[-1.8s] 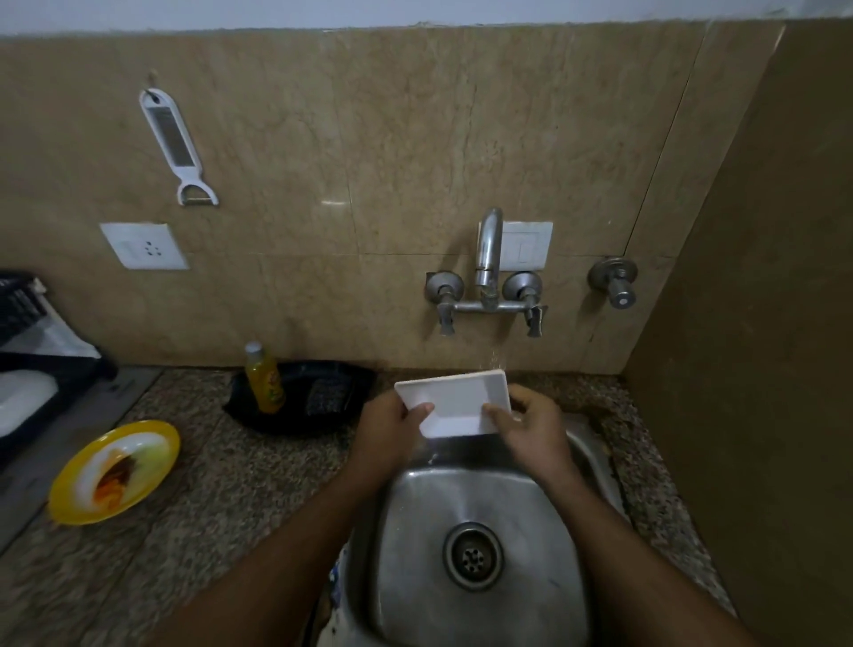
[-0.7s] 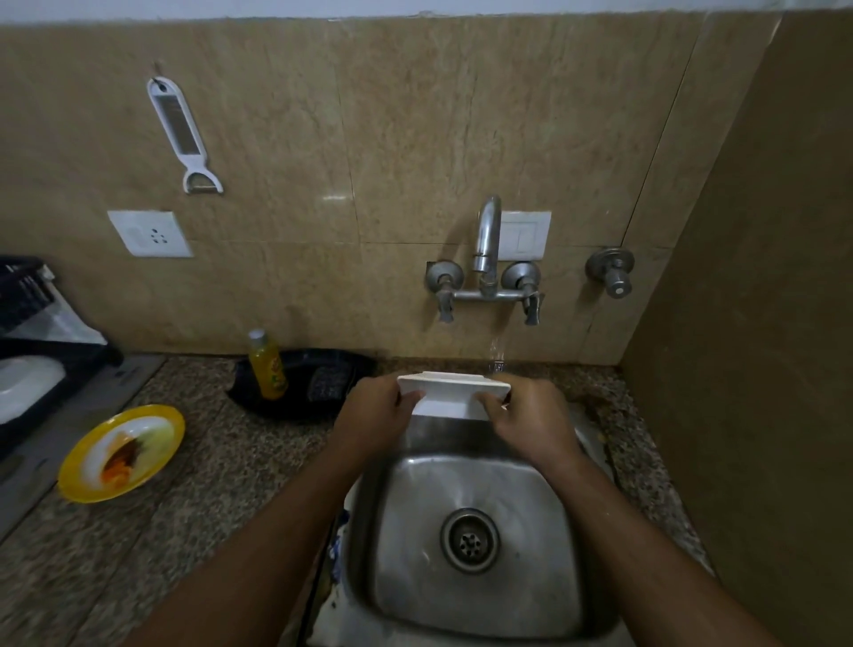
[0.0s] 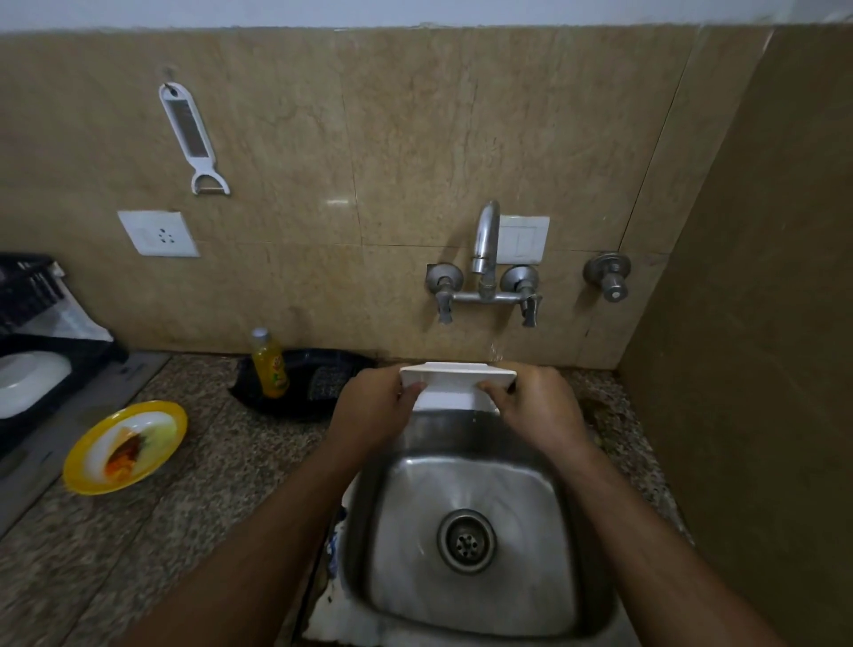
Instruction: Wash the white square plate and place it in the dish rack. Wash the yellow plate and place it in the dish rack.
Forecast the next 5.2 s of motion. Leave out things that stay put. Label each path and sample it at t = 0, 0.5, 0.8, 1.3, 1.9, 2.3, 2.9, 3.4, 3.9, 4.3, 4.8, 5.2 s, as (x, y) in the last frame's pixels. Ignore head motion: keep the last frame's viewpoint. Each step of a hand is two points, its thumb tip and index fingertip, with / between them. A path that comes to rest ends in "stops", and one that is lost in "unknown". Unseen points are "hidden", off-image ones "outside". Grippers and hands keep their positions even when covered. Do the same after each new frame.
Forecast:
white square plate: (457, 384) (457, 394) (457, 383) (421, 408) (27, 380) outside outside outside outside outside stops
yellow-rimmed round plate: (127, 447) (127, 447) (127, 447) (127, 447) (127, 447) (127, 447) (127, 447) (127, 447) (127, 447) (127, 447) (140, 448) (153, 450)
left hand: (420, 377)/(410, 385) (422, 389)/(420, 376) (424, 384)/(424, 376) (379, 406)/(380, 400) outside outside outside outside outside outside (67, 458)/(71, 463) (86, 459)/(98, 449)
right hand: (481, 377)/(486, 379) (485, 389)/(483, 386) (497, 393)/(487, 378) (439, 402)/(455, 419) (34, 378)/(0, 361) outside outside outside outside outside (158, 424)/(173, 396) (172, 451)/(180, 436)

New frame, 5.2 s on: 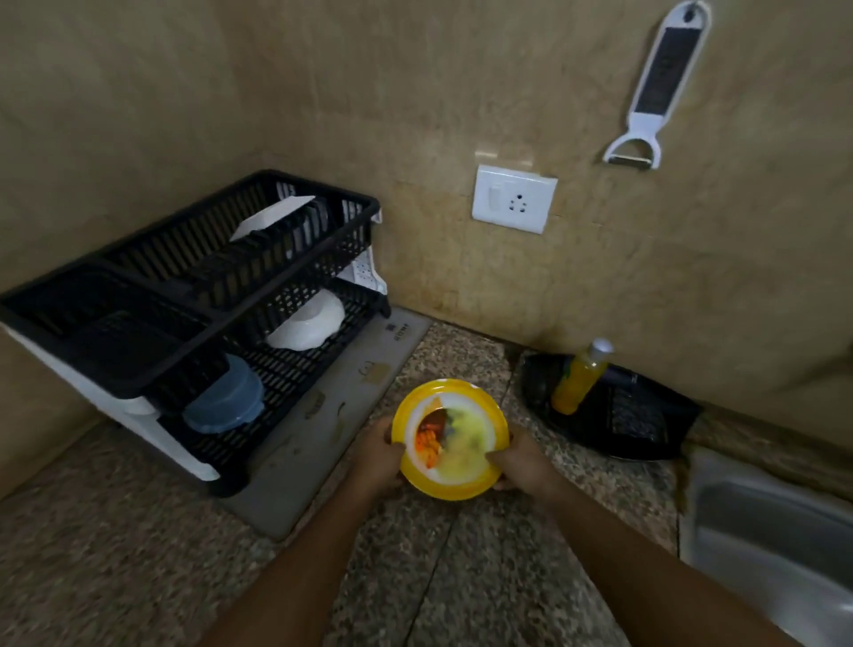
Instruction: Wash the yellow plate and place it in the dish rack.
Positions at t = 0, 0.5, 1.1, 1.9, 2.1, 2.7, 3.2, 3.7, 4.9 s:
yellow-rimmed round plate: (450, 439) (674, 485) outside outside outside outside outside outside outside
left hand: (414, 442)/(418, 431) (687, 509)/(644, 456) outside outside outside outside outside outside outside
right hand: (485, 455)/(485, 436) (752, 536)/(745, 525) outside outside outside outside outside outside outside

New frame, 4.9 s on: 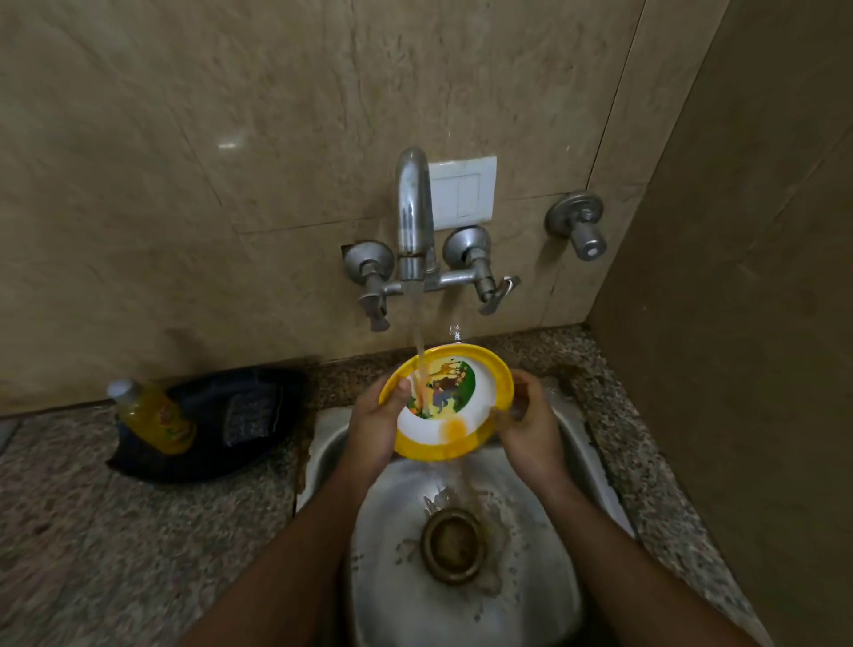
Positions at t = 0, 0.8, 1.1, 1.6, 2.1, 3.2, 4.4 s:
yellow-rimmed round plate: (446, 402) (446, 412) (442, 418) (435, 416) (426, 399) (444, 422) (450, 438)
left hand: (405, 380)/(417, 376) (405, 369)/(414, 381) (409, 372)/(417, 389) (401, 369)/(406, 392) (396, 361)/(408, 365) (400, 389)/(414, 394) (405, 400)/(418, 412)
right hand: (490, 410)/(504, 374) (404, 452)/(404, 401) (404, 461)/(402, 416) (416, 461)/(414, 418) (441, 508)/(412, 444) (479, 436)/(485, 411) (415, 459)/(411, 420)

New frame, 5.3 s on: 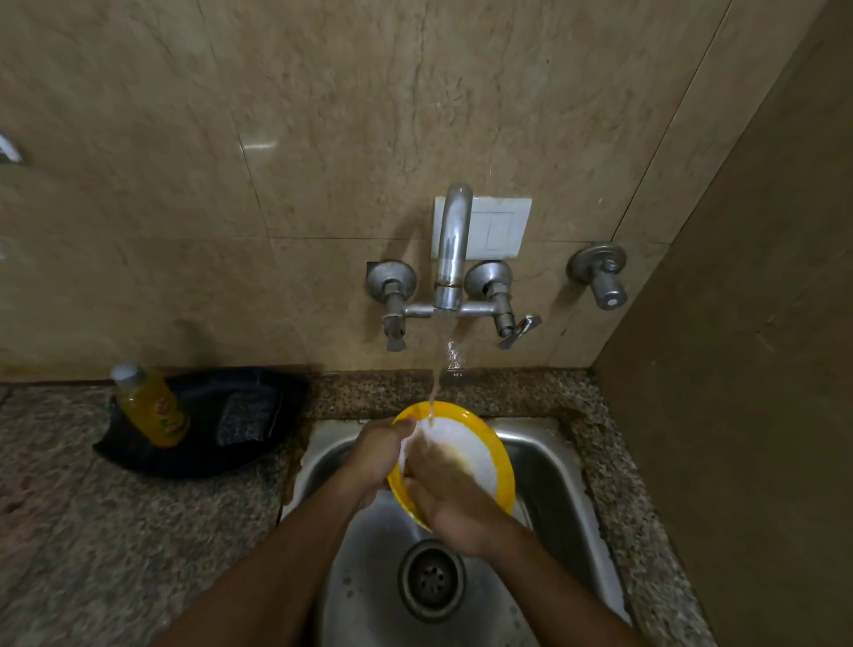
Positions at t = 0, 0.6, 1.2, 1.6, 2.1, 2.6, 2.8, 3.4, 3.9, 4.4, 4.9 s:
yellow-rimmed round plate: (450, 466) (470, 448) (466, 425) (473, 423) (451, 413) (446, 408) (438, 409) (421, 418) (412, 427) (414, 433) (422, 453)
left hand: (412, 419)/(425, 431) (425, 408)/(442, 414) (420, 391)/(440, 396) (423, 391)/(443, 394) (412, 377)/(427, 376) (413, 369)/(428, 372) (403, 371)/(421, 378) (397, 370)/(409, 385) (386, 374)/(389, 400) (389, 378)/(386, 406) (390, 399)/(390, 425)
right hand: (413, 482)/(419, 436) (423, 473)/(431, 418) (414, 491)/(422, 419) (426, 508)/(425, 415) (428, 520)/(413, 433) (423, 517)/(408, 432) (447, 509)/(423, 441) (437, 541)/(419, 465) (432, 541)/(408, 462) (426, 565)/(406, 468) (403, 487)/(424, 427)

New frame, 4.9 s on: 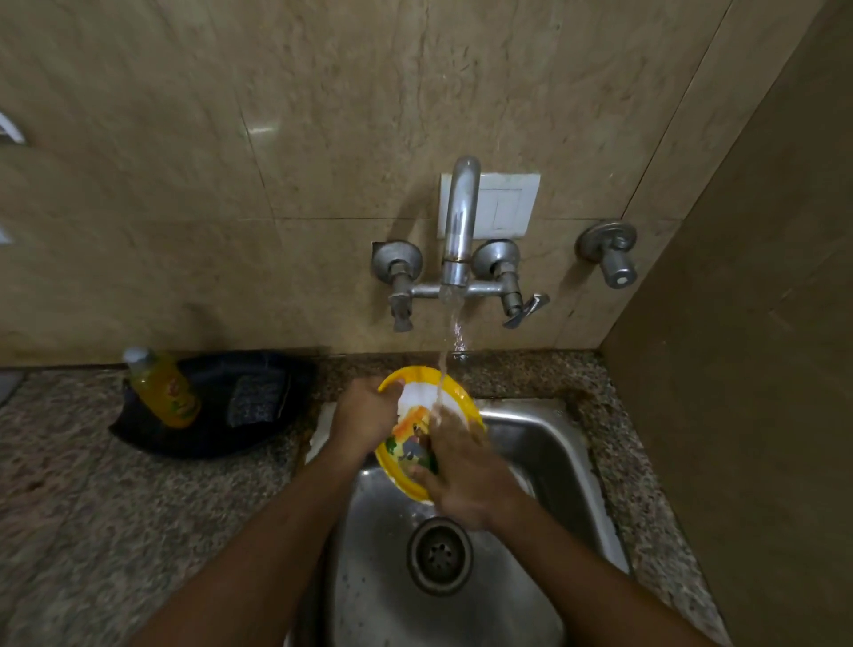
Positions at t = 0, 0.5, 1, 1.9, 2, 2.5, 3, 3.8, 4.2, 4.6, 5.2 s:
yellow-rimmed round plate: (429, 432) (442, 454) (482, 464) (467, 385) (455, 379) (423, 383) (423, 445) (442, 415) (435, 401) (425, 421) (414, 429)
left hand: (397, 380)/(397, 405) (405, 408)/(407, 418) (435, 388)/(445, 409) (433, 373)/(442, 370) (420, 356)/(431, 355) (389, 357)/(398, 366) (384, 434)/(389, 435) (425, 375)/(442, 389) (392, 352)/(404, 369) (376, 371)/(387, 393) (371, 372)/(385, 398)
right hand: (411, 465)/(431, 408) (419, 476)/(408, 430) (454, 408)/(466, 368) (505, 373)/(511, 367) (492, 381)/(498, 366) (417, 443)/(422, 393) (456, 430)/(484, 377) (463, 462)/(464, 406) (429, 400)/(444, 351) (396, 406)/(402, 363) (487, 395)/(485, 411)

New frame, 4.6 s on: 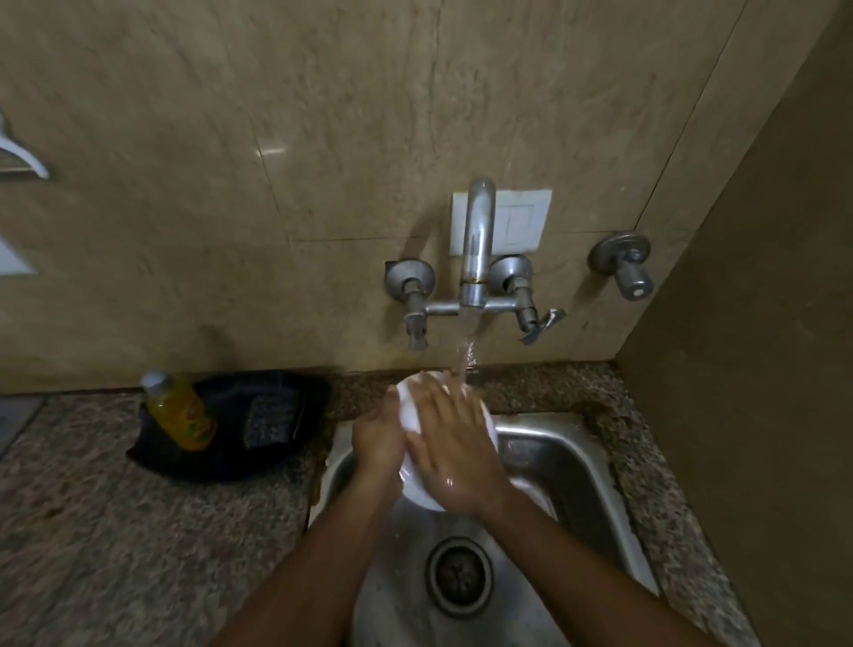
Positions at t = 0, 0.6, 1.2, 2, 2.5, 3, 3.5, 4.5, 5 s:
yellow-rimmed round plate: (443, 439) (432, 447) (442, 450) (442, 433) (473, 398) (468, 429) (458, 416) (425, 430) (438, 425)
left hand: (392, 390)/(403, 410) (386, 391)/(401, 416) (396, 394)/(410, 414) (415, 379)/(438, 401) (439, 378)/(455, 382) (436, 399)/(450, 401) (403, 411)/(418, 412) (359, 410)/(380, 414) (387, 432)/(406, 426)
right hand: (414, 425)/(417, 381) (504, 411)/(501, 426) (436, 412)/(449, 370) (439, 419)/(432, 381) (452, 430)/(433, 384) (511, 413)/(496, 410) (519, 404)/(503, 396) (465, 392)/(451, 382) (487, 405)/(473, 385)

